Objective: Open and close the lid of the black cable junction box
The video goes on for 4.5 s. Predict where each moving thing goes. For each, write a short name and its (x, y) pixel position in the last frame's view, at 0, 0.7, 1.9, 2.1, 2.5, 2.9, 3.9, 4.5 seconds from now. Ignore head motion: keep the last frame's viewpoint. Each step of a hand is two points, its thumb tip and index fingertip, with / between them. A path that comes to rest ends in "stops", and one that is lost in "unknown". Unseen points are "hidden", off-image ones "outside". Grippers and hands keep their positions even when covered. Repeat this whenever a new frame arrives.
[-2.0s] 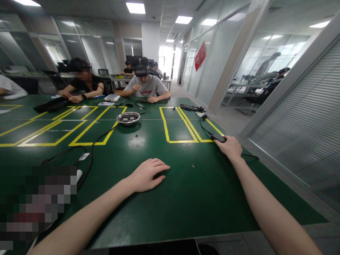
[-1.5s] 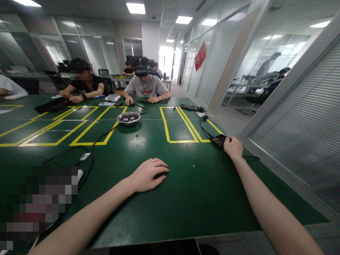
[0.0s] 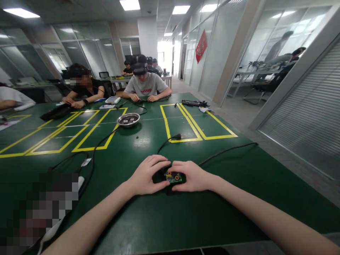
black power cable with circuit board: (173, 177) (170, 172) (169, 163) (169, 165) (168, 165) (168, 165) (169, 162) (169, 174)
black junction box lid: (168, 168) (170, 161) (165, 161) (165, 160) (165, 160) (169, 158) stops
black junction box base: (168, 186) (173, 186) (171, 180) (172, 182) (171, 178) stops
left hand: (169, 182)/(171, 168) (165, 179)/(163, 162) (165, 184)/(166, 164) (166, 182)/(166, 164) (164, 170)/(165, 160) (156, 168)/(158, 163) (157, 165)/(156, 167) (157, 172)/(155, 175)
right hand: (173, 189)/(168, 174) (175, 178)/(170, 165) (176, 160)/(178, 163) (176, 161)/(179, 163) (176, 164)/(179, 164) (175, 163)/(178, 162) (178, 159)/(179, 161) (177, 169)/(178, 171)

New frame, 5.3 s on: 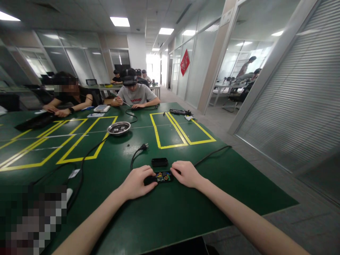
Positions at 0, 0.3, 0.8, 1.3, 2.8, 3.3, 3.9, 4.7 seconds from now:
black power cable with circuit board: (163, 177) (163, 176) (159, 171) (161, 171) (161, 175) (160, 174) (159, 173) (157, 172)
black junction box lid: (159, 162) (159, 162) (159, 162) (159, 162) (163, 171) (163, 171) (161, 170) (160, 170)
black junction box base: (163, 179) (163, 179) (159, 173) (161, 174) (161, 177) (161, 176) (159, 175) (158, 174)
left hand: (155, 183)/(155, 180) (157, 183)/(154, 181) (155, 177)/(152, 175) (156, 178)/(152, 176) (154, 180)/(156, 172) (154, 179)/(157, 171) (157, 177)/(158, 168) (159, 174)/(158, 167)
right hand: (170, 170)/(176, 176) (170, 169)/(176, 176) (166, 165)/(170, 171) (167, 166)/(172, 172) (169, 178)/(163, 171) (167, 178)/(160, 169) (163, 176)/(158, 169) (163, 174)/(156, 169)

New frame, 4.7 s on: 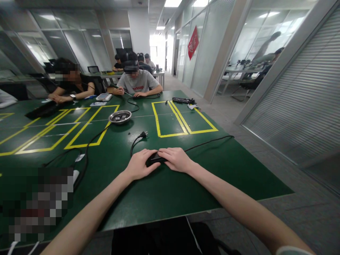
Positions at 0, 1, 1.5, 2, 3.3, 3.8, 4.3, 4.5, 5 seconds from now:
black power cable with circuit board: (157, 159) (159, 161) (161, 163) (201, 127) (212, 131) (211, 134) (217, 130) (220, 129) (217, 133)
black junction box lid: (157, 157) (159, 159) (161, 162) (200, 125) (212, 130) (215, 131) (214, 134) stops
black junction box base: (157, 161) (159, 162) (161, 165) (200, 129) (211, 132) (210, 136) stops
left hand: (158, 161)/(158, 155) (158, 163)/(155, 161) (157, 159)/(156, 161) (154, 160)/(156, 161) (154, 161)/(156, 163) stops
right hand: (163, 161)/(155, 156) (159, 163)/(156, 158) (160, 171)/(152, 156) (196, 129)/(199, 123) (207, 131)/(214, 128) (218, 132)/(219, 131) (211, 130)/(218, 126) (214, 130)/(219, 125) (210, 136)/(214, 131)

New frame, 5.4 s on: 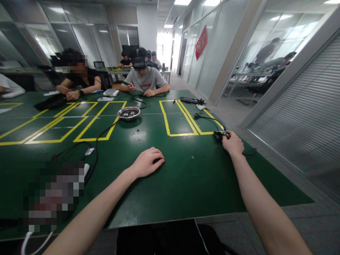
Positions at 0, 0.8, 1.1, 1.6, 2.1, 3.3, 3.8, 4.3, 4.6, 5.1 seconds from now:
black power cable with circuit board: (226, 135) (169, 167) (171, 162) (169, 157) (161, 162) (162, 155) (162, 154) (161, 154) (161, 154) (160, 151)
black junction box lid: (222, 135) (167, 157) (166, 151) (163, 147) (161, 147) (161, 145) stops
black junction box base: (218, 137) (166, 172) (170, 175) (168, 174) (166, 173) (165, 167) stops
left hand: (163, 160)/(164, 163) (169, 174)/(169, 161) (166, 174)/(169, 158) (166, 172)/(166, 153) (165, 171)/(166, 149) (161, 164)/(166, 147) (163, 163)/(164, 146) (154, 146)/(151, 150) (152, 146)/(147, 154) (147, 141)/(140, 154)
right hand: (221, 136)/(223, 133) (170, 172)/(163, 164) (176, 165)/(169, 158) (181, 156)/(181, 158) (174, 162)/(171, 162) (173, 154)/(169, 153) (173, 153)/(169, 152) (172, 153)/(169, 153) (172, 153)/(169, 153) (181, 143)/(189, 154)

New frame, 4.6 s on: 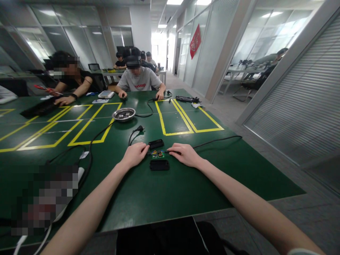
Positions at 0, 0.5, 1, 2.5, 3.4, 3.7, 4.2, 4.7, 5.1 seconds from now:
black power cable with circuit board: (158, 154) (157, 151) (158, 152) (160, 165) stops
black junction box lid: (156, 144) (156, 144) (156, 144) (156, 144) (156, 144) (156, 144) (155, 149) (156, 153) (157, 154)
left hand: (148, 146)/(144, 155) (143, 142)/(137, 155) (146, 145)/(133, 153) (148, 161)/(134, 161) (145, 165)/(139, 167) (147, 149)/(146, 145) (151, 155)/(152, 154) (151, 160)/(155, 146) (152, 160)/(157, 149)
right hand: (169, 152)/(165, 153) (178, 142)/(186, 152) (177, 143)/(190, 150) (176, 155)/(191, 155) (176, 160)/(191, 157) stops

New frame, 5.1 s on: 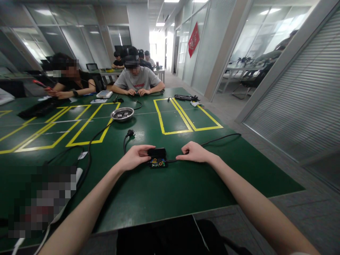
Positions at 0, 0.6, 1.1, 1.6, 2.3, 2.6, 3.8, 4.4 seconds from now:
black junction box lid: (157, 153) (158, 159) (159, 159) (159, 160) (159, 161) (161, 162) (160, 158) (162, 155)
left hand: (151, 160)/(156, 149) (149, 164)/(157, 157) (156, 166)/(154, 158) (153, 167)/(155, 160) (154, 169)/(155, 162) (155, 172)/(155, 162) (164, 161)/(161, 159) (162, 162)/(158, 158)
right hand: (175, 159)/(190, 156) (175, 159)/(190, 156) (175, 159)/(190, 156) (175, 159)/(190, 157) (168, 162)/(165, 154) (163, 170)/(158, 160) (167, 161)/(161, 156) (167, 160)/(164, 155)

